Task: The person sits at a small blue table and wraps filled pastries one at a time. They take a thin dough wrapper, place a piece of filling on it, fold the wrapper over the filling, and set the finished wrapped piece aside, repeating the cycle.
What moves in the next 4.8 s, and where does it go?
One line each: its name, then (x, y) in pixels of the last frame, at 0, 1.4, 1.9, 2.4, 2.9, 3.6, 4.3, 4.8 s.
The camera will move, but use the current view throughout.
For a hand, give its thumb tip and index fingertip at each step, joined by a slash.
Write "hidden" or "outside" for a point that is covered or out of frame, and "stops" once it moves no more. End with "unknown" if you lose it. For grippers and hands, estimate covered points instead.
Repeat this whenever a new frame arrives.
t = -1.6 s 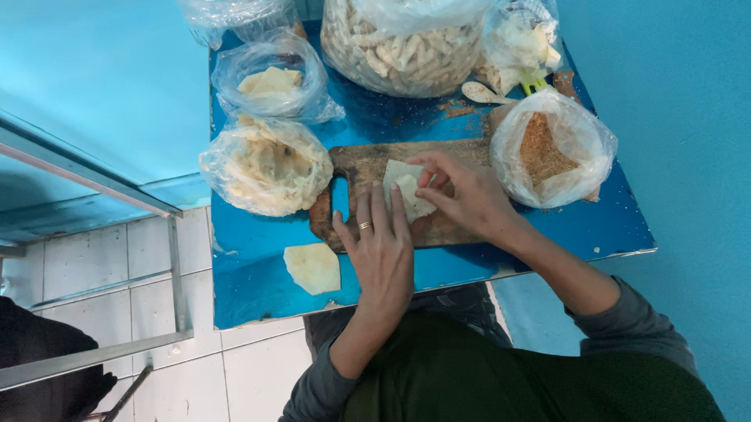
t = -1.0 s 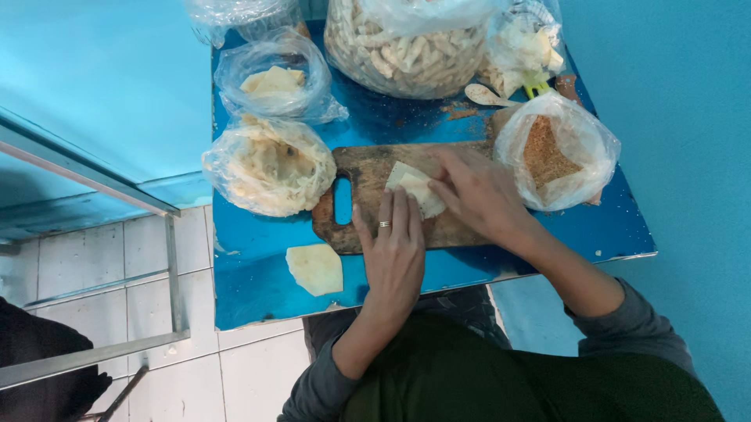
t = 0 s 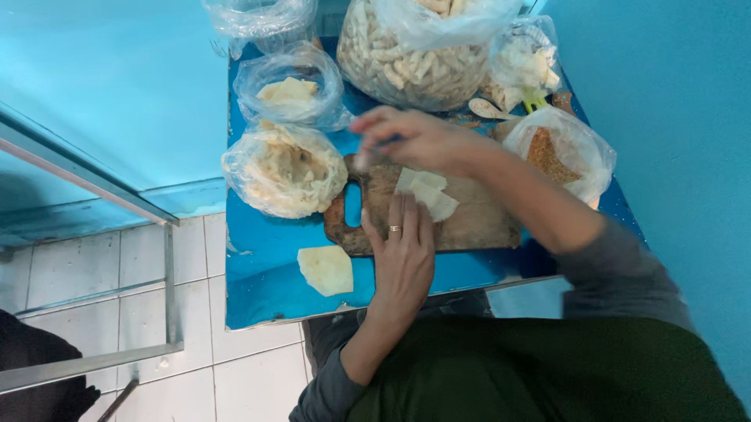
left hand: (426, 231)/(416, 205) (423, 237)/(421, 221) (419, 239)/(419, 208) (418, 237)/(420, 211) (409, 240)/(417, 205) (369, 225)/(361, 217) (387, 219)/(376, 207) (386, 216)/(381, 210)
right hand: (395, 163)/(370, 165) (440, 189)/(428, 152) (454, 194)/(441, 147) (457, 204)/(417, 180) (537, 137)/(530, 103) (521, 187)/(530, 157) (435, 206)/(448, 181) (432, 233)/(426, 209)

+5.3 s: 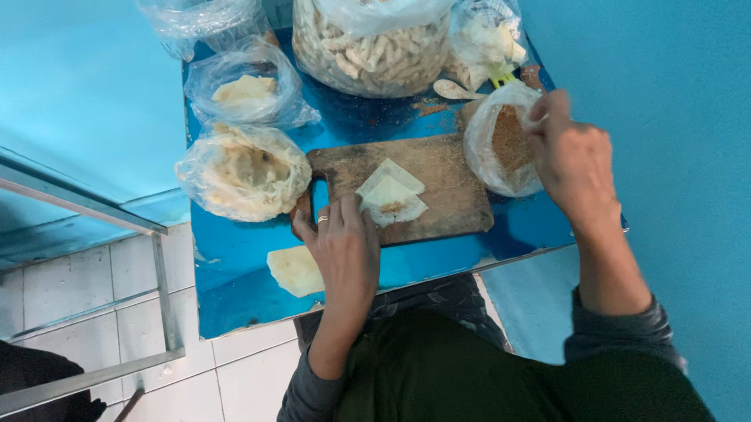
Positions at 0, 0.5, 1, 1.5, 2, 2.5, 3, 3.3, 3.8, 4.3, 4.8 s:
left hand: (363, 211)/(358, 206) (356, 220)/(349, 192) (363, 224)/(352, 192) (361, 224)/(351, 187) (365, 212)/(358, 192) (380, 211)/(375, 171) (377, 212)/(379, 180) (380, 212)/(381, 190) (377, 227)/(375, 211) (379, 204)/(373, 200) (373, 207)/(373, 198)
right hand: (528, 132)/(537, 114) (508, 159)/(518, 138) (387, 205)/(396, 185) (403, 195)/(409, 175) (413, 209)/(422, 183) (412, 204)/(421, 180) (415, 200)/(421, 176) (411, 200)/(412, 172) (402, 215)/(402, 182) (392, 198)/(393, 172) (390, 199)/(392, 175)

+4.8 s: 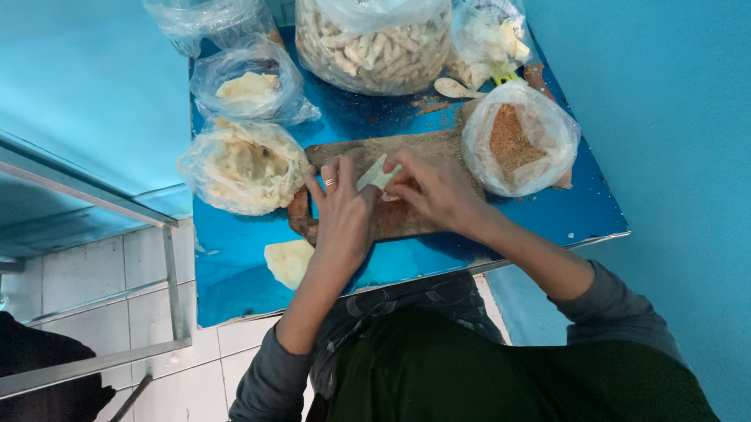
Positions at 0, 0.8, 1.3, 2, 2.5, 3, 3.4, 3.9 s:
thin pale dough wrapper: (378, 176) (380, 173) (382, 172) (381, 172) (386, 170) (393, 145) (394, 177) hidden
left hand: (371, 204)/(372, 195) (373, 193)/(375, 188) (379, 193)/(375, 187) (372, 178)/(372, 169) (364, 214)/(366, 196) (362, 221)/(366, 199) (346, 206)/(351, 176) (340, 188)/(335, 178)
right hand: (389, 196)/(391, 172) (389, 191)/(383, 165) (389, 183)/(391, 159) (388, 178)/(390, 163) (386, 154)/(379, 136) (393, 143)/(388, 105) (402, 161)/(383, 133) outside

